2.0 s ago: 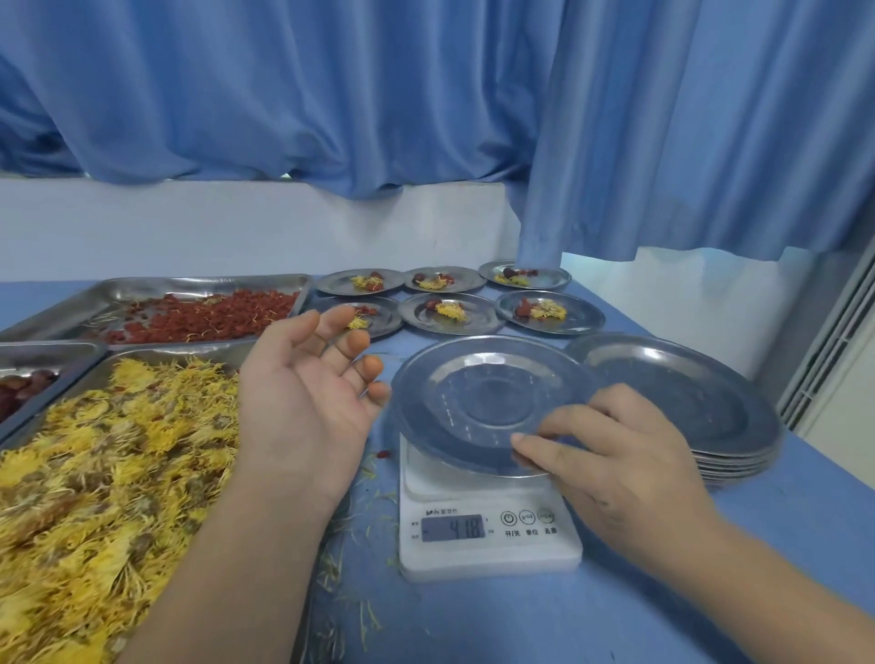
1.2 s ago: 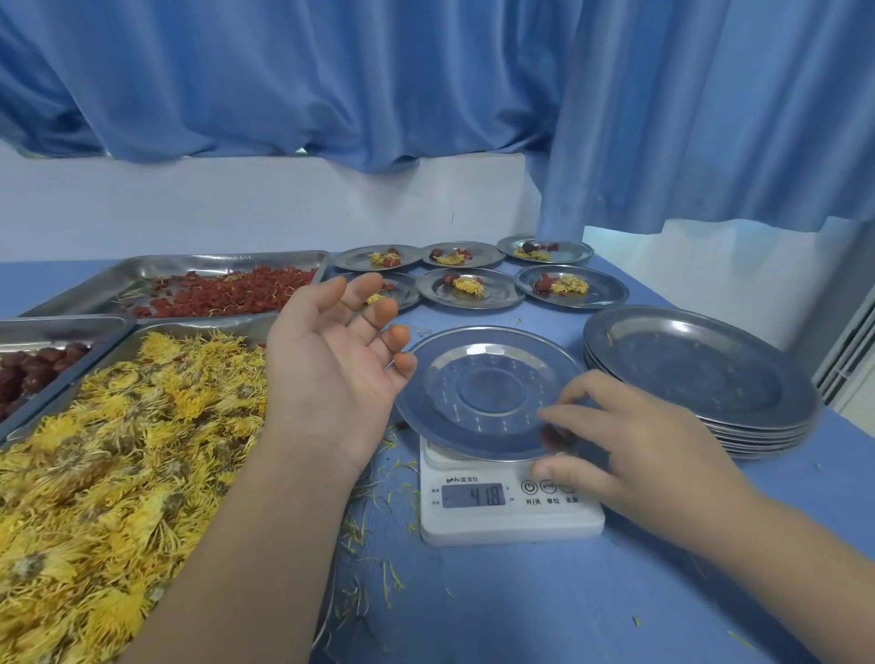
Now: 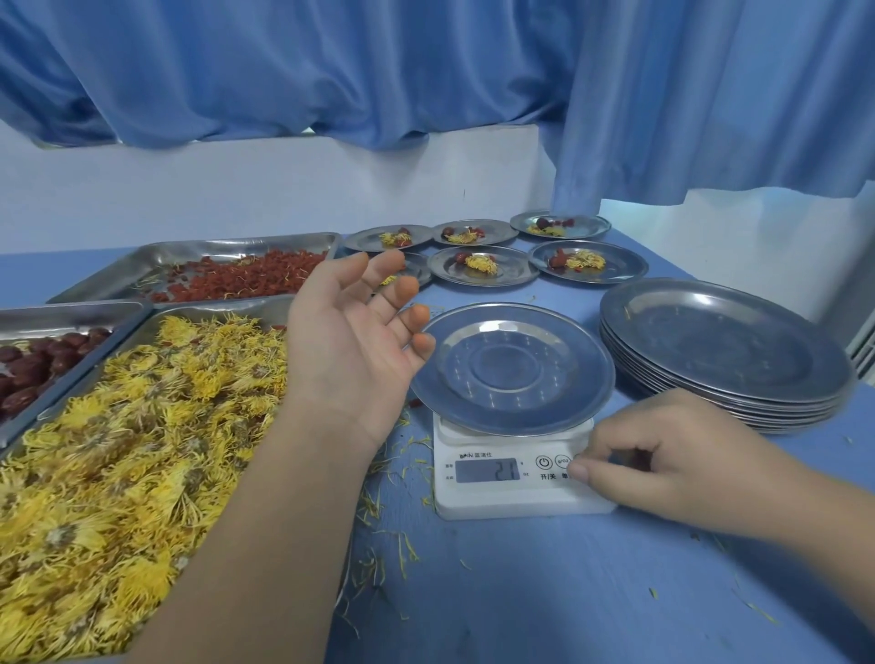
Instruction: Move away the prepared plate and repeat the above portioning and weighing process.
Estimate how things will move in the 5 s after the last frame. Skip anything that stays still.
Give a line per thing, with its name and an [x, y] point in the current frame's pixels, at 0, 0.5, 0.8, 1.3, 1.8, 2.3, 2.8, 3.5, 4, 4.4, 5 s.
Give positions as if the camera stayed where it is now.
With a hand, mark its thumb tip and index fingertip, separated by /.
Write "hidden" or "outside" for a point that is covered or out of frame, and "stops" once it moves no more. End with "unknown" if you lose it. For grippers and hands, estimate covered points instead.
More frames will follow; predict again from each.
pale dried chrysanthemum: hidden hidden hidden hidden [166, 369] [159, 335] [355, 313] [487, 372] stops
left hand: [375, 262]/[408, 263] [412, 255]/[435, 256] [417, 263]/[441, 261] [117, 236]/[144, 251] [187, 390]/[180, 372] [170, 324]/[178, 332] [362, 309]/[367, 317] [442, 310]/[456, 298] [96, 314]/[112, 313] [18, 368]/[62, 360] [52, 374]/[62, 364]
right hand: [576, 477]/[612, 493] [540, 420]/[603, 460] [486, 348]/[548, 404] [470, 397]/[532, 443] [459, 409]/[531, 454] [462, 411]/[533, 451] [521, 357]/[588, 414] [490, 390]/[562, 435] [357, 398]/[429, 436] [345, 442]/[420, 469] [349, 438]/[422, 468]

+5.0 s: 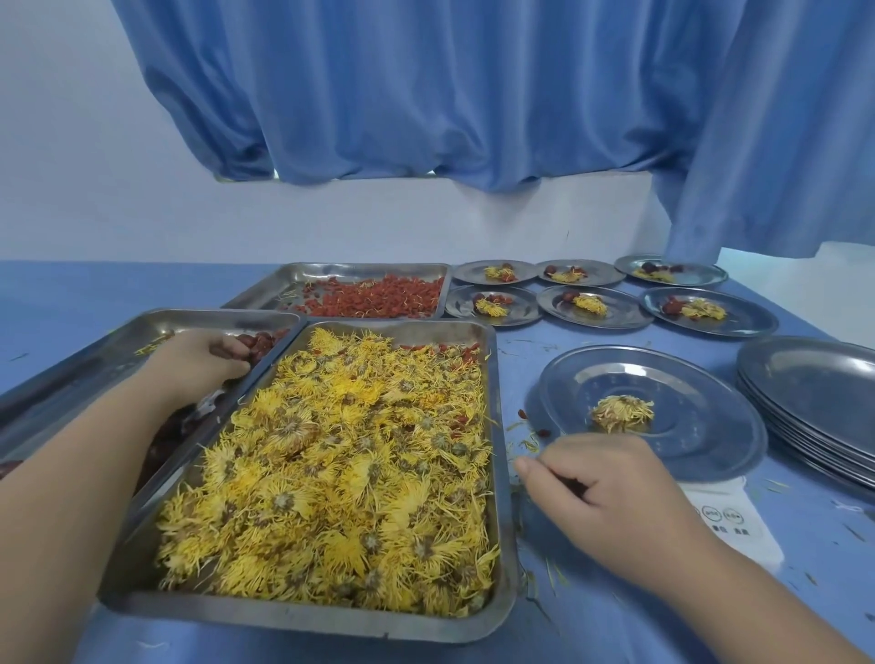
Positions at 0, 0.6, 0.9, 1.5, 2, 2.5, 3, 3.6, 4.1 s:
dried red date: [232, 353] [491, 345] [571, 362] [588, 391] stops
pinch of goji berries: hidden hidden hidden hidden hidden hidden hidden [392, 317] [403, 301]
left hand: [243, 368]/[249, 361] [493, 356]/[522, 328] [572, 370]/[600, 350] [516, 327]/[528, 317] [394, 274]/[391, 285] [393, 300]/[388, 309] [402, 321]/[395, 330] [384, 316]/[395, 323] [402, 299]/[403, 305]
right hand: [522, 457]/[590, 495] [674, 351]/[654, 397] [731, 344]/[709, 379] [641, 304]/[636, 355] [569, 300]/[575, 325] [589, 298]/[590, 320] [589, 296]/[588, 318] [590, 297]/[600, 320] [595, 294]/[604, 316]

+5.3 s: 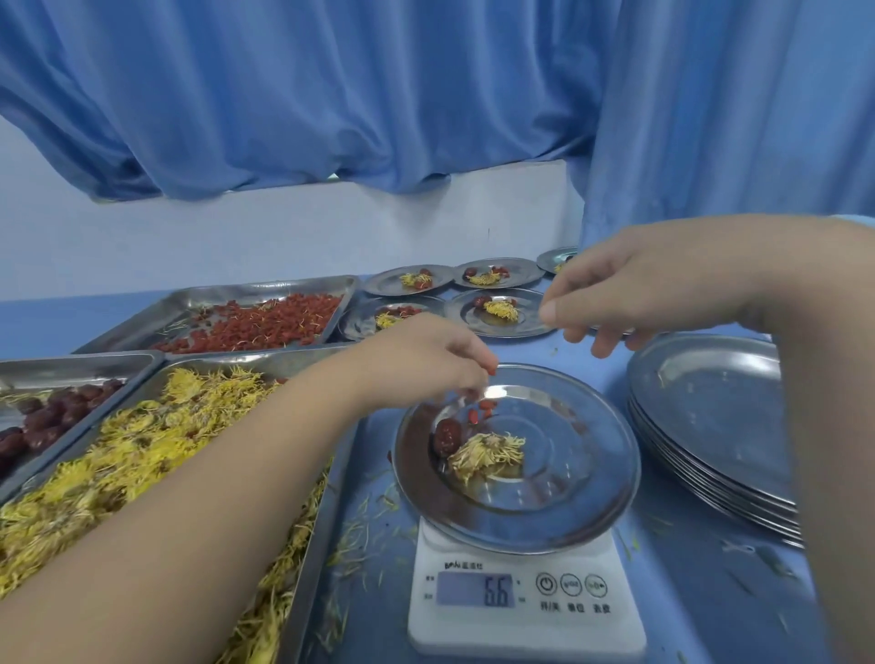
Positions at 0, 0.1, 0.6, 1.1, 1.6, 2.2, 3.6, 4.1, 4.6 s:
small steel plate: [517, 453] [517, 453] [517, 453] [517, 453] [517, 453] [510, 409] [398, 266] [395, 269] [391, 271]
pinch of goji berries: [481, 403] [481, 402] [408, 268] stops
left hand: [485, 374]/[502, 367] [477, 363]/[496, 361] [468, 373]/[492, 370] [443, 344]/[473, 336] [370, 390]/[380, 371] [324, 355]/[358, 339] [130, 283]/[182, 272] [121, 282]/[188, 263] [139, 274]/[184, 260]
right hand: [532, 311]/[543, 328] [525, 310]/[537, 328] [517, 391]/[537, 395] [633, 436]/[645, 448] [613, 454]/[644, 474] [604, 431]/[634, 447] [420, 265]/[427, 269] unknown

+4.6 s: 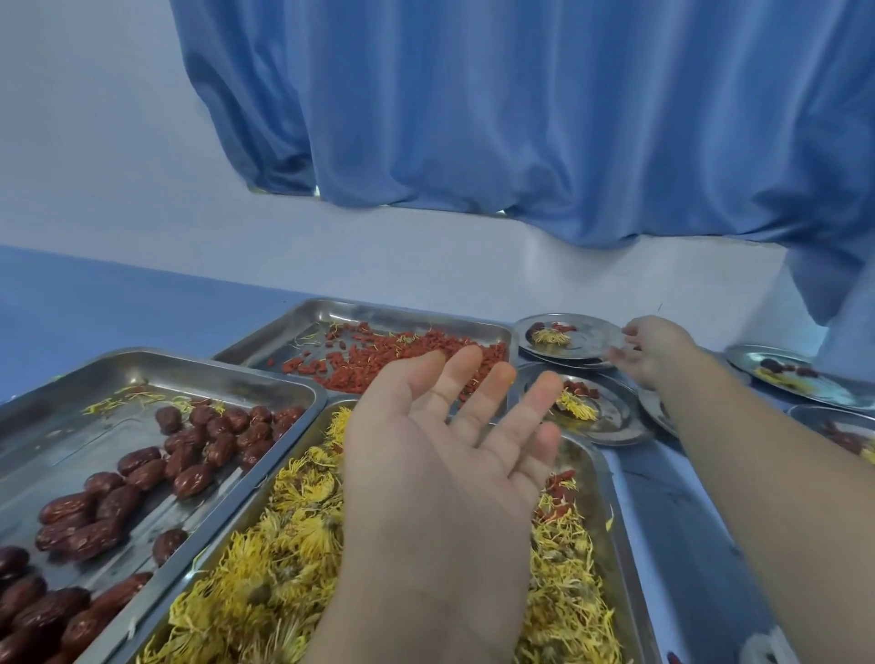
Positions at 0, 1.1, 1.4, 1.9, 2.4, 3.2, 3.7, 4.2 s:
small steel plate: [569, 337] [589, 346] stops
left hand: [454, 340]/[491, 324] outside outside outside outside outside outside outside
right hand: [617, 335]/[616, 331] outside outside outside outside outside unknown

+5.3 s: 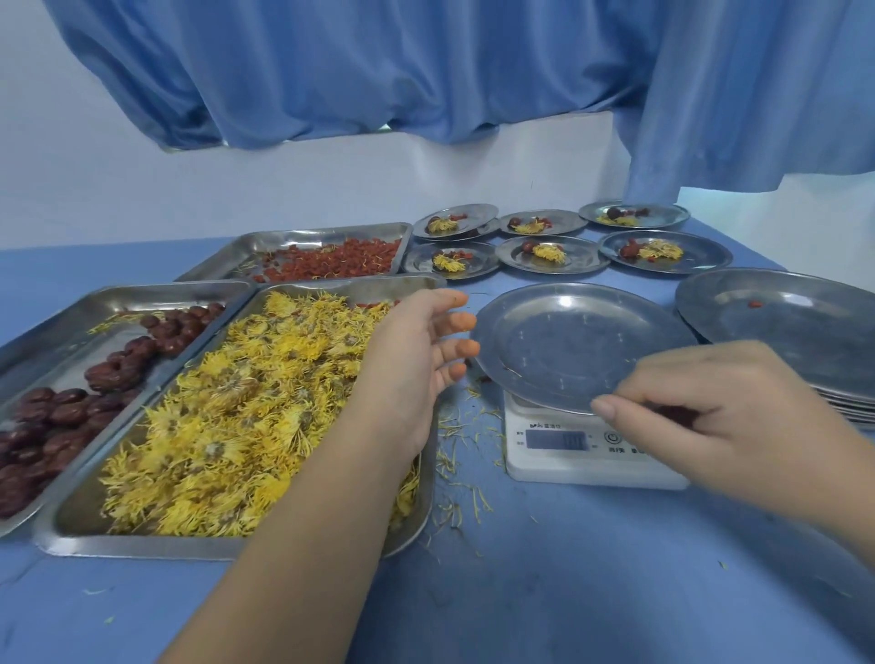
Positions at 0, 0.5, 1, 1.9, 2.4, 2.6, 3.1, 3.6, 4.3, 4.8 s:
yellow dried chrysanthemum: hidden hidden [264, 384] [359, 316] [540, 289] [556, 360] stops
left hand: [455, 298]/[467, 297] [301, 245]/[310, 255] [272, 370]/[263, 376] [370, 294]/[382, 284] [548, 281]/[569, 259] [573, 322]/[588, 302] [455, 329]/[465, 340] [495, 417]/[492, 408] [381, 331]/[393, 310] [133, 321]/[151, 330]
right hand: [601, 393]/[639, 432] [590, 407]/[622, 448] [569, 433]/[615, 464] [593, 402]/[641, 442] [621, 367]/[677, 413] [613, 370]/[674, 416] [603, 386]/[662, 428] [598, 388]/[659, 431] [570, 402]/[624, 446] [442, 393]/[507, 427]

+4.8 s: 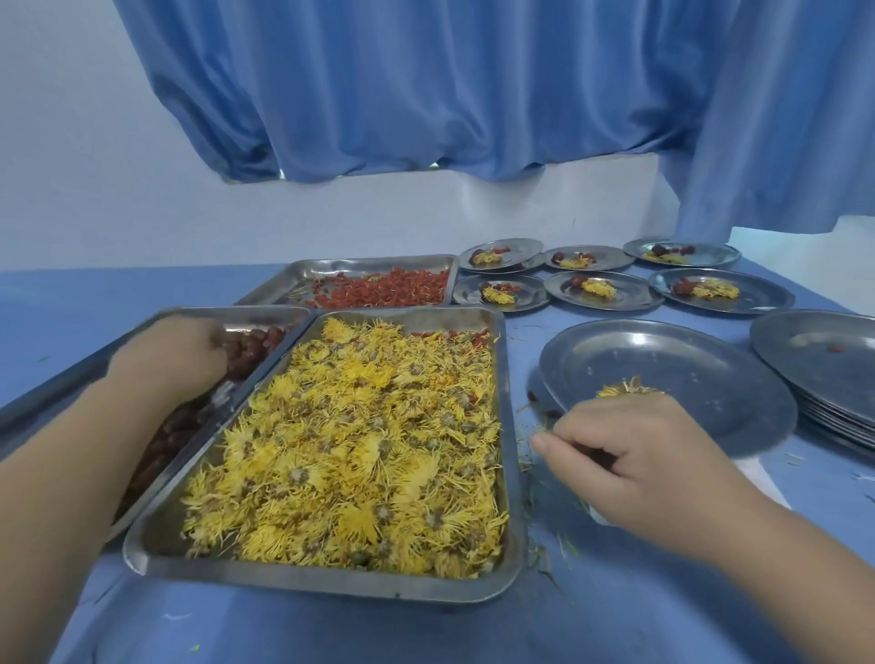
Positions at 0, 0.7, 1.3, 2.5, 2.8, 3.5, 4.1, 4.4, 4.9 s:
dried red date: hidden [212, 370] [535, 339] [635, 372] stops
left hand: [207, 343]/[220, 352] [212, 386]/[225, 385] [539, 341]/[566, 329] [396, 298]/[397, 302] [410, 310]/[397, 319] [416, 309]/[406, 318] [403, 309]/[410, 314] [406, 297]/[410, 297] [413, 292]/[420, 288]
right hand: [541, 431]/[608, 469] [571, 442]/[632, 481] [660, 381]/[720, 427] [638, 285]/[692, 297] [631, 291]/[674, 305] [632, 290]/[670, 306] [638, 285]/[668, 301] [646, 287]/[643, 296] [671, 295]/[663, 310]

